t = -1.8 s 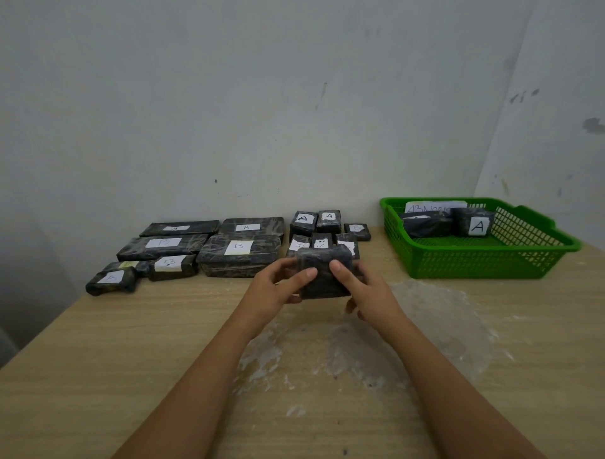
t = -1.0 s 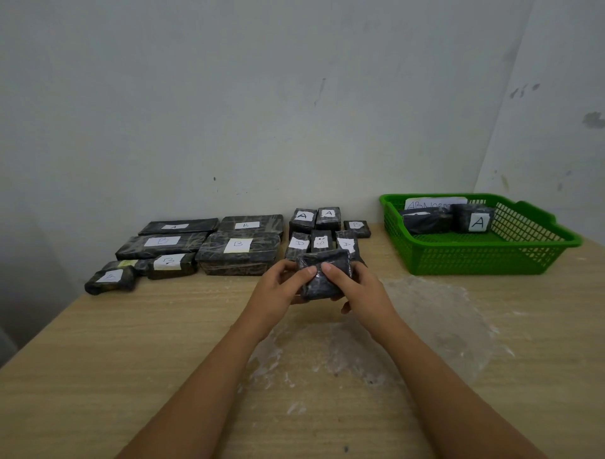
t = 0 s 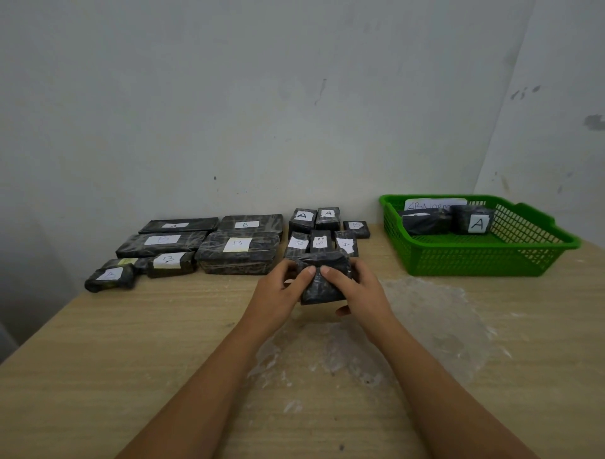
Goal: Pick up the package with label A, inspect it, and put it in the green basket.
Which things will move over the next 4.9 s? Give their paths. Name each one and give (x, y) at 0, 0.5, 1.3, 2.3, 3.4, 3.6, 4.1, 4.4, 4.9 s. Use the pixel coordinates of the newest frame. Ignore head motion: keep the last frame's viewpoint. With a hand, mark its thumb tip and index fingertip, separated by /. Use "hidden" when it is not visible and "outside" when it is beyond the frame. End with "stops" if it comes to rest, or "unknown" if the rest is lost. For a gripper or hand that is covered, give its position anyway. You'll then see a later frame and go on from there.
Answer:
left hand: (310, 265)/(307, 268) (314, 267)/(307, 268) (315, 273)/(308, 267) (312, 272)/(309, 266) (313, 277)/(307, 264) (315, 278)/(307, 264) (315, 275)/(308, 266) (315, 274)/(310, 265) (308, 265)/(311, 259)
right hand: (323, 265)/(333, 261) (328, 265)/(333, 262) (325, 263)/(330, 266) (329, 266)/(332, 263) (329, 274)/(327, 265) (323, 278)/(327, 265) (324, 275)/(327, 267) (334, 261)/(332, 271) (332, 260)/(335, 258)

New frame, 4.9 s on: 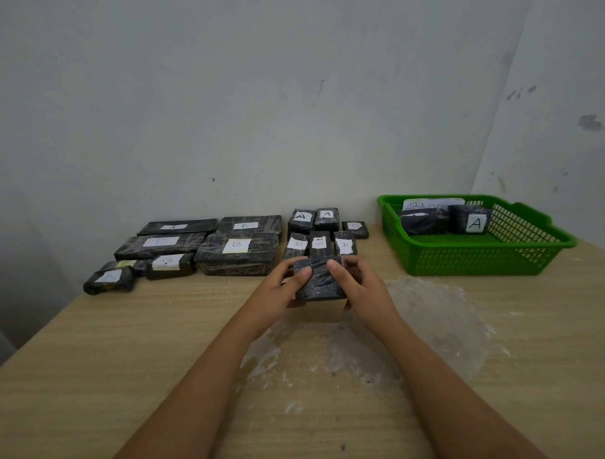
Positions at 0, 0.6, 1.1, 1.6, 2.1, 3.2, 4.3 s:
left hand: (307, 266)/(311, 260) (311, 261)/(303, 269) (313, 274)/(306, 256) (311, 270)/(311, 269) (316, 279)/(310, 269) (312, 275)/(311, 263) (318, 280)/(316, 262)
right hand: (331, 261)/(334, 259) (314, 277)/(325, 248) (322, 262)/(321, 259) (318, 270)/(320, 258) (327, 265)/(327, 260) (322, 291)/(321, 249) (325, 264)/(317, 269)

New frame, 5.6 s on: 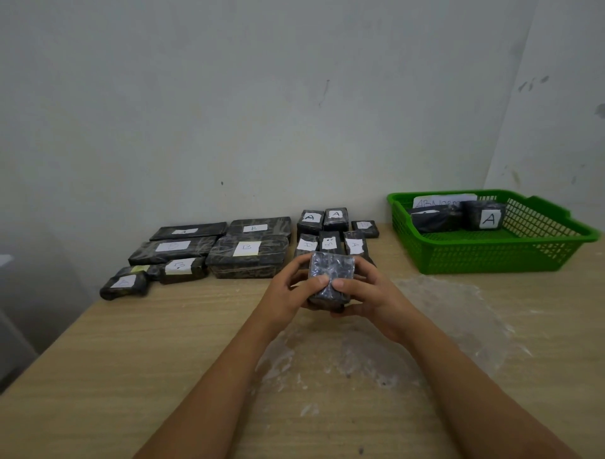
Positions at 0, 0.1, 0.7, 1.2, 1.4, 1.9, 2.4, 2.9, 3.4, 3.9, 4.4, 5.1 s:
square black package labeled A: (331, 280) (332, 279) (324, 285) (344, 282) (340, 285) (345, 280) (347, 287) (380, 244) (450, 211) (457, 198) (443, 225) (434, 225)
left hand: (327, 276)/(325, 257) (328, 276)/(325, 256) (321, 262)/(325, 260) (337, 286)/(320, 262) (329, 287)/(317, 263) (338, 292)/(319, 264) (328, 276)/(318, 264) (393, 267)/(355, 237) (463, 242)/(426, 205) (459, 217)/(430, 192) (443, 235)/(427, 213) (430, 231)/(427, 208)
right hand: (332, 285)/(331, 264) (333, 285)/(331, 264) (341, 255)/(327, 262) (353, 250)/(348, 266) (356, 250)/(342, 269) (347, 259)/(350, 272) (351, 263)/(350, 268) (396, 237)/(394, 229) (468, 220)/(475, 220) (493, 193)/(497, 202) (487, 214)/(480, 199) (476, 209)/(469, 200)

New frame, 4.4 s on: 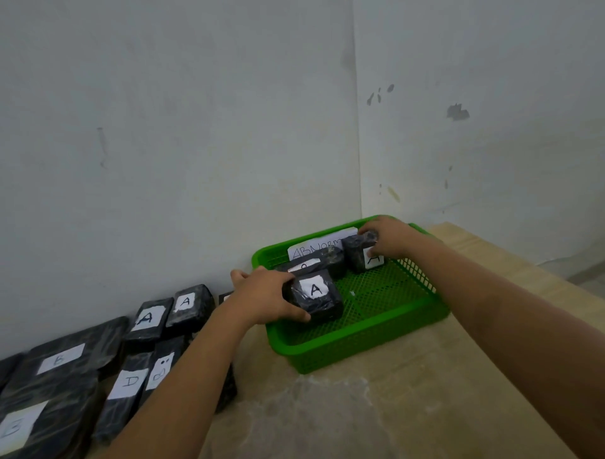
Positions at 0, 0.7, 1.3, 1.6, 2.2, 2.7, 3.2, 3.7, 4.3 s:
square black package labeled A: (315, 295) (307, 293) (307, 294) (305, 294) (300, 300) stops
boxy black package labeled A: (364, 253) (362, 252) (365, 253) (364, 251) (363, 259) (362, 267) stops
long narrow black package labeled A: (225, 383) (225, 383) (225, 383) (225, 383) (225, 383) (225, 383) (206, 372) (207, 440) outside
left hand: (316, 313)/(298, 275) (304, 302)/(299, 266) (304, 305)/(298, 266) (303, 309)/(296, 265) (229, 357)/(228, 329) outside outside outside outside
right hand: (368, 253)/(360, 233) (357, 248)/(351, 235) (370, 263)/(352, 237) (368, 259)/(353, 234) (300, 303)/(295, 289) (214, 454)/(221, 429) (214, 377)/(228, 382) (241, 422)/(240, 435) outside/(187, 439)

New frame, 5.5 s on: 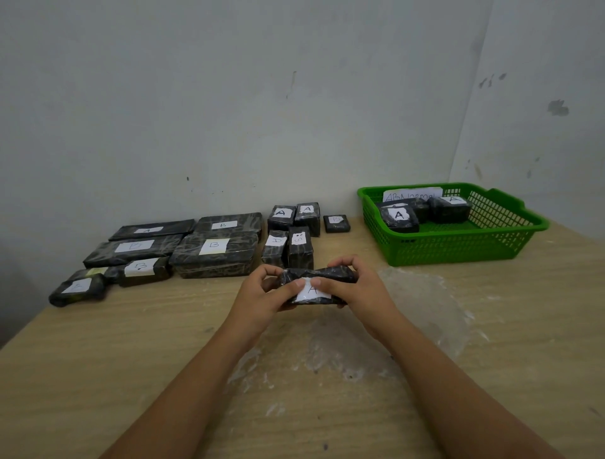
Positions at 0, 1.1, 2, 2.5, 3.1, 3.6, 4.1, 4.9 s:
left hand: (301, 282)/(288, 277) (295, 281)/(285, 269) (293, 270)/(286, 266) (296, 271)/(292, 269) (304, 285)/(299, 271) (302, 284)/(295, 271) (288, 277)/(289, 275) (293, 273)/(292, 271)
right hand: (313, 283)/(329, 268) (313, 288)/(324, 262) (317, 281)/(321, 259) (329, 271)/(325, 264) (317, 283)/(328, 268) (318, 286)/(326, 269) (319, 282)/(325, 253) (321, 280)/(327, 262)

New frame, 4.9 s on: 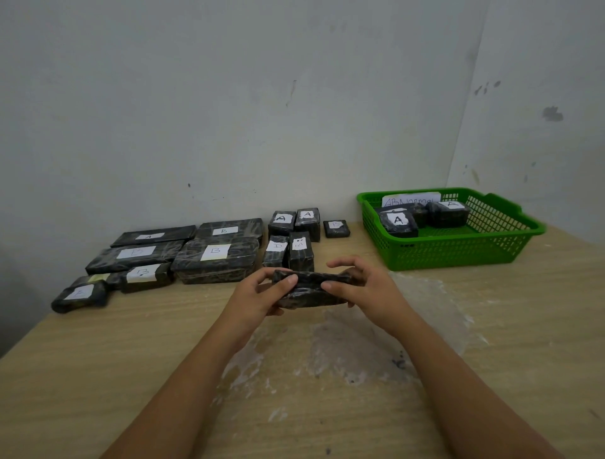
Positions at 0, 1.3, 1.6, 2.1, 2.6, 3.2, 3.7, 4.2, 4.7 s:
left hand: (295, 278)/(293, 276) (304, 286)/(289, 273) (305, 289)/(291, 278) (293, 275)/(288, 282) (299, 279)/(292, 278) (292, 283)/(287, 275) (295, 286)/(285, 272) (283, 272)/(291, 275) (292, 273)/(297, 275)
right hand: (322, 285)/(328, 267) (321, 279)/(332, 277) (316, 290)/(333, 281) (318, 275)/(331, 281) (311, 288)/(332, 278) (317, 289)/(329, 278) (323, 280)/(328, 278) (330, 276)/(333, 279) (338, 264)/(338, 280)

